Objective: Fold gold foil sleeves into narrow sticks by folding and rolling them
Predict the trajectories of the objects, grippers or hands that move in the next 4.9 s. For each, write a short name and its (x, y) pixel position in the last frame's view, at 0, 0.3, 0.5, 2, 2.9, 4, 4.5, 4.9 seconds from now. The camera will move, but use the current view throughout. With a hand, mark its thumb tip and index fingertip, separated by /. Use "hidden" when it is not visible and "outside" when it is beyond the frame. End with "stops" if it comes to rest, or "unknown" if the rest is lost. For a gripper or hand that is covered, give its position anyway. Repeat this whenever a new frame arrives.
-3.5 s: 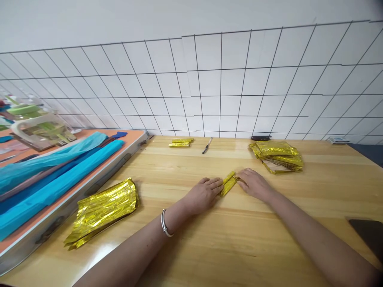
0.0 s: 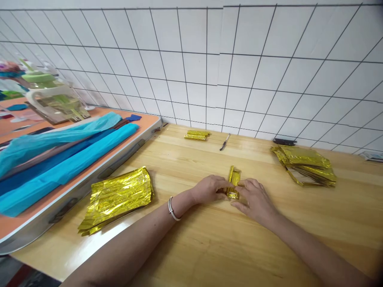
left hand: (229, 199)/(235, 188) (228, 200)/(233, 192) (227, 200)/(230, 195) (230, 202)/(230, 202) (228, 195)/(230, 193) (226, 194)/(228, 193) (232, 198)/(233, 196) (223, 187)/(225, 187)
right hand: (235, 203)/(234, 190) (235, 199)/(236, 198) (236, 200)/(236, 199) (236, 203)/(236, 206) (237, 202)/(238, 204) (237, 202)/(237, 203) (251, 177)/(245, 176) (250, 179)/(244, 179)

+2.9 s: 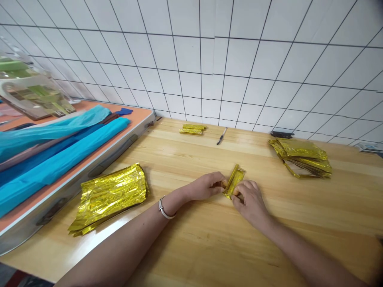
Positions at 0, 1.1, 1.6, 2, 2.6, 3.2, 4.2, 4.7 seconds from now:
left hand: (226, 190)/(228, 188) (223, 188)/(225, 187) (230, 192)/(230, 190) (221, 181)/(222, 181) (222, 179)/(224, 177) (218, 182)/(225, 181) (217, 194)/(223, 183) (219, 188)/(221, 188)
right hand: (235, 196)/(236, 197) (235, 196)/(235, 197) (249, 170)/(243, 170) (248, 173)/(242, 173) (252, 179)/(246, 177) (254, 184)/(245, 180) (253, 192)/(245, 180) (252, 191)/(245, 179)

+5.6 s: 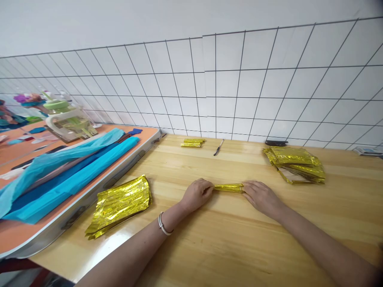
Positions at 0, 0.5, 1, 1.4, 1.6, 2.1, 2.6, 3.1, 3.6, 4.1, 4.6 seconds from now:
left hand: (212, 188)/(214, 190) (213, 190)/(214, 191) (211, 188)/(211, 192) (211, 189)/(212, 189) (213, 189)/(216, 183) (216, 189)/(219, 190) (217, 195)/(217, 195) (218, 192)/(219, 193) (222, 192)/(224, 193) (224, 183)/(223, 186) (222, 187)/(219, 185)
right hand: (246, 194)/(243, 191) (246, 189)/(245, 192) (245, 187)/(246, 191) (244, 187)/(247, 190) (244, 187)/(247, 190) (244, 187)/(243, 188) (245, 191)/(242, 191) (243, 189)/(241, 190) (239, 190)/(237, 190) (239, 185)/(238, 187) (239, 185)/(241, 185)

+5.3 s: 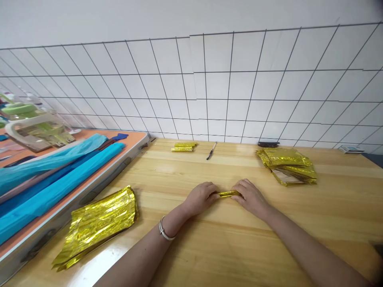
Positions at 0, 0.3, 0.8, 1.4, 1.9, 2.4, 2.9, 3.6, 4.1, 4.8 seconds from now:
left hand: (217, 194)/(219, 193) (218, 193)/(218, 193) (219, 191)/(219, 192) (223, 197)/(219, 203) (224, 194)/(221, 202) (223, 194)/(223, 202) (215, 192)/(215, 193) (210, 203)/(215, 197) (212, 200)/(217, 194) (215, 194)/(215, 195)
right hand: (233, 196)/(232, 192) (231, 195)/(230, 192) (231, 190)/(231, 194) (231, 196)/(227, 197) (235, 202)/(225, 203) (235, 205)/(227, 206) (231, 201)/(229, 201) (235, 199)/(229, 191) (236, 201)/(230, 195) (238, 199)/(233, 195)

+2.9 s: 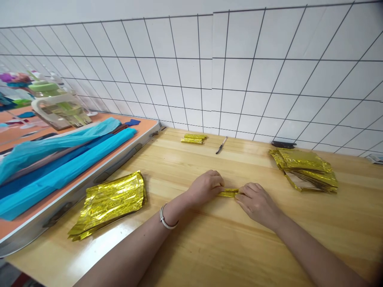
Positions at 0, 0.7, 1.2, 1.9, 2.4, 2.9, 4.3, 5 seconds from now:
folded gold foil sleeve: (229, 193) (231, 191) (231, 193) (230, 194) (232, 198) (233, 200) (231, 200) (230, 203)
left hand: (223, 188)/(223, 189) (218, 199)/(223, 194) (220, 196)/(225, 191) (223, 190)/(223, 192) (223, 195)/(225, 193) (221, 200)/(221, 203) (222, 196)/(223, 197) (214, 207)/(219, 201)
right hand: (239, 200)/(237, 200) (244, 199)/(238, 190) (244, 201)/(239, 193) (247, 199)/(242, 194) (247, 196)/(243, 195) (250, 201)/(242, 200) (240, 206)/(242, 206) (247, 213)/(244, 216)

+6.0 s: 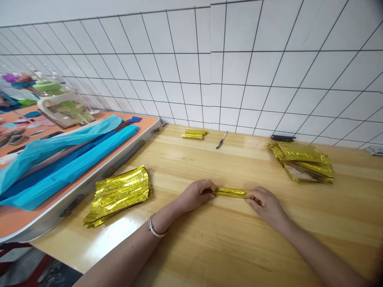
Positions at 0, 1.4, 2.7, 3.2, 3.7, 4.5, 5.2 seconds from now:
left hand: (213, 196)/(216, 192) (217, 194)/(215, 195) (216, 199)/(222, 194) (216, 196)/(221, 195) (216, 194)/(220, 193) (216, 194)/(217, 194) (218, 187)/(216, 186)
right hand: (249, 199)/(248, 200) (247, 200)/(247, 202) (251, 200)/(246, 198) (241, 200)/(245, 200) (249, 197)/(247, 199) (250, 199)/(248, 201) (247, 190)/(250, 194)

